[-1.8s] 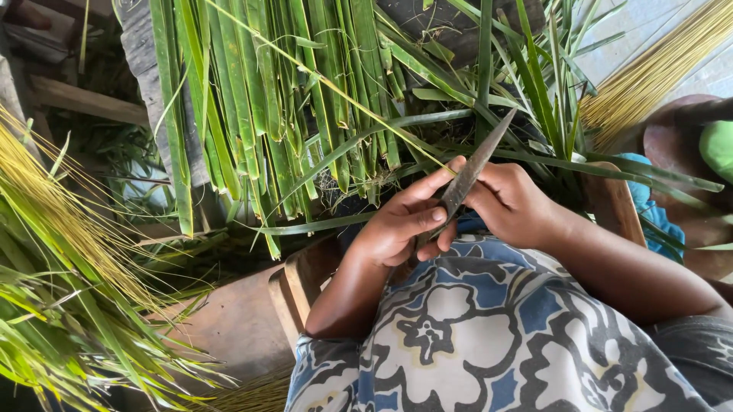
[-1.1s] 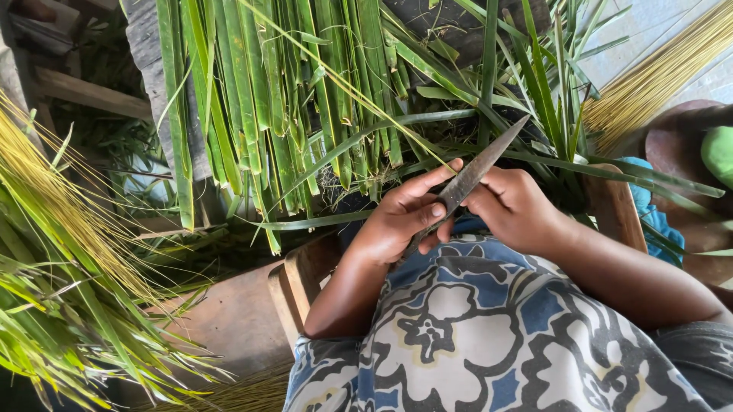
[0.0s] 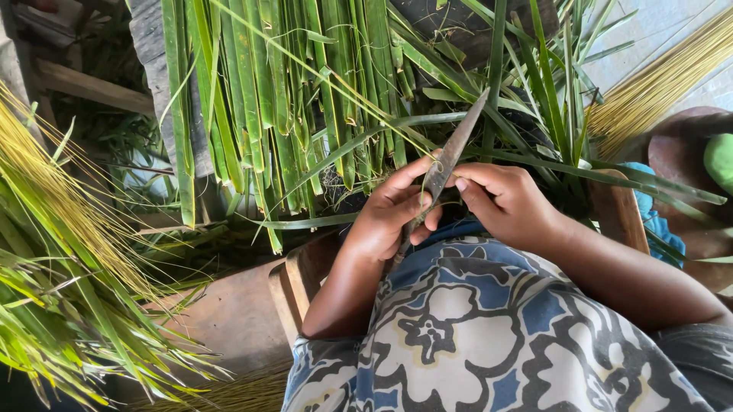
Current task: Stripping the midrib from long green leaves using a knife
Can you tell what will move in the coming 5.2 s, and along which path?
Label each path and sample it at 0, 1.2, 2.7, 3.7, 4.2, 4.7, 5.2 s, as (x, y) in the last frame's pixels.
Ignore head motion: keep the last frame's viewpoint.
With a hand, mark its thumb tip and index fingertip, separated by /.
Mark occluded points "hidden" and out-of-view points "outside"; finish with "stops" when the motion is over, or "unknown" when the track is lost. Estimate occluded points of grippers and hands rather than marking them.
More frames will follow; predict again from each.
pointed steel knife: (439, 175) (403, 161) (367, 150) (287, 141) (298, 146) (413, 163) (408, 150)
thin yellow-green leaf midrib: (338, 88) (334, 108) (384, 141) (451, 149) (578, 149) (537, 123) (501, 129)
left hand: (428, 197)/(434, 147) (395, 184)/(393, 140) (365, 175)/(360, 131) (288, 154)/(274, 119) (300, 161)/(286, 125) (409, 187)/(416, 166) (407, 171)/(406, 125)
right hand: (463, 183)/(450, 177) (476, 198)/(462, 202) (554, 219)/(549, 214) (607, 200)/(599, 193) (660, 215)/(709, 110) (642, 115)/(655, 117) (599, 141)/(581, 154)

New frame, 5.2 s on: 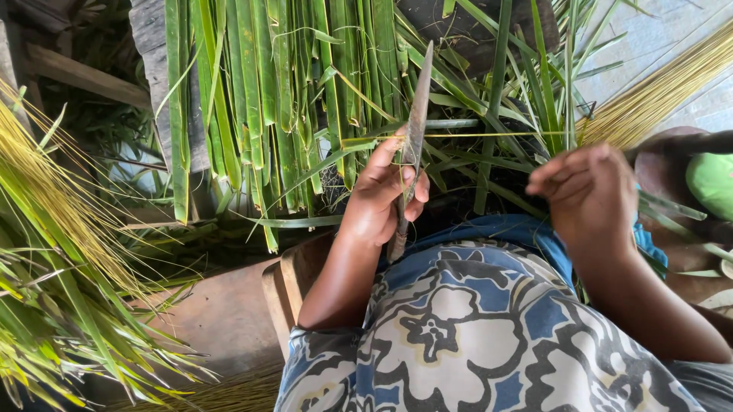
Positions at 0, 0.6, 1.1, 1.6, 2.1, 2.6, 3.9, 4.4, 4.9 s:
pointed steel knife: (412, 151) (446, 167) (418, 154) (374, 139) (432, 159) (398, 143) (411, 158) (428, 167) (363, 156)
thin yellow-green leaf midrib: (504, 134) (515, 184) (543, 196) (546, 199) (550, 203) (549, 200) (554, 193) stops
left hand: (411, 171)/(411, 127) (433, 189)/(443, 150) (409, 169)/(409, 125) (372, 156)/(362, 111) (424, 182)/(425, 128) (394, 160)/(385, 113) (410, 176)/(408, 124) (420, 185)/(427, 136) (359, 173)/(357, 125)
right hand: (596, 150)/(578, 162) (463, 170)/(450, 161) (466, 169)/(456, 162) (475, 165)/(464, 160) (470, 169)/(455, 158) (471, 172)/(456, 161) (485, 163)/(464, 152) stops

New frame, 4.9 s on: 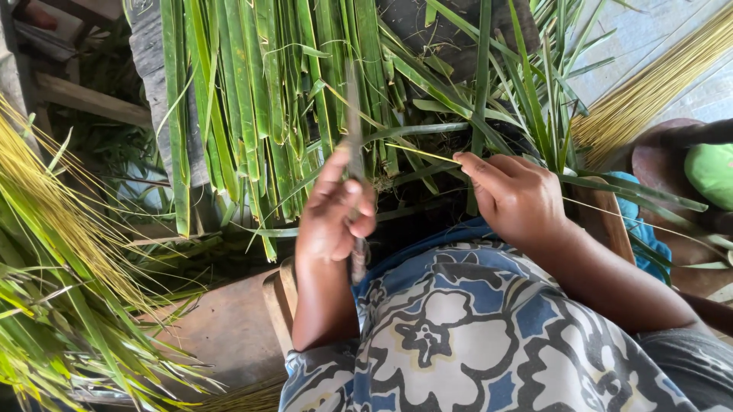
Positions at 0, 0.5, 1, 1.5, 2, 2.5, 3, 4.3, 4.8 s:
pointed steel knife: (356, 166) (410, 175) (359, 163) (425, 181) (389, 172) (390, 175) (427, 183) (539, 161) (575, 148)
thin yellow-green leaf midrib: (550, 193) (546, 190) (549, 187) (548, 185) (550, 181) (562, 152) (529, 97) hidden hidden
left hand: (352, 183)/(349, 136) (403, 193)/(407, 149) (355, 173)/(352, 133) (418, 197)/(424, 150) (384, 187)/(381, 151) (390, 186)/(397, 159) (428, 191)/(436, 179) (542, 179)/(541, 168) (580, 164)/(575, 154)
right hand: (479, 167)/(456, 155) (471, 171)/(445, 161) (480, 166)/(458, 157) (477, 171)/(449, 160) (481, 167)/(455, 159) (494, 151)/(459, 150) (480, 154)/(468, 134) (667, 131)/(669, 128) unknown

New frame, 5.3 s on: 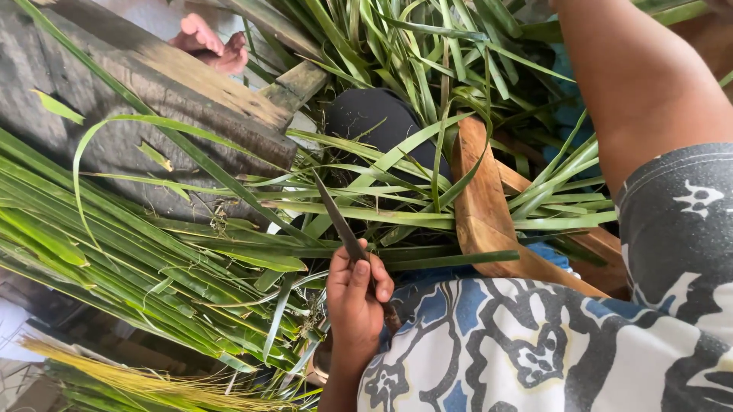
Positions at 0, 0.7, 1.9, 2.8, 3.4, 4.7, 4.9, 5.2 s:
pointed steel knife: (353, 248) (231, 391) (244, 395) (255, 395) (272, 392) (262, 401) (260, 404) (249, 388)
long green palm leaf: hidden hidden (177, 319) outside outside (154, 396) (156, 394) (173, 381)
left hand: (364, 264)/(365, 245) (237, 402)/(238, 382) (254, 408)/(249, 397) (254, 411)/(240, 376) (272, 408)/(257, 381) outside/(246, 393) outside/(242, 396) (256, 396)/(238, 387)
right hand: outside (330, 129)/(339, 138) (238, 337)/(223, 332) (253, 388)/(274, 397) outside (270, 402)/outside (273, 403)/outside (278, 402)/outside

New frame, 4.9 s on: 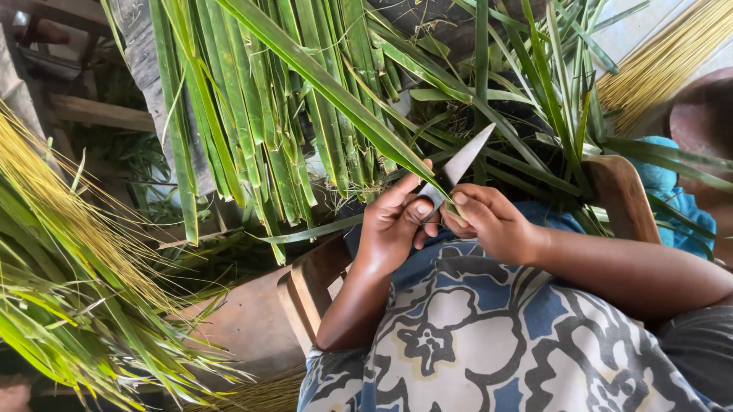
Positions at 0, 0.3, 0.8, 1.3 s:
pointed steel knife: (442, 183) (414, 168) (427, 169) (426, 165)
long green palm leaf: (326, 89) (339, 98) (332, 98) (331, 87)
left hand: (426, 202)/(426, 163) (404, 184)/(406, 158) (422, 191)/(420, 159) (417, 192)/(415, 151)
right hand: (455, 191)/(467, 223) (451, 197)/(466, 226) (435, 207)/(436, 180) (443, 182)/(435, 178)

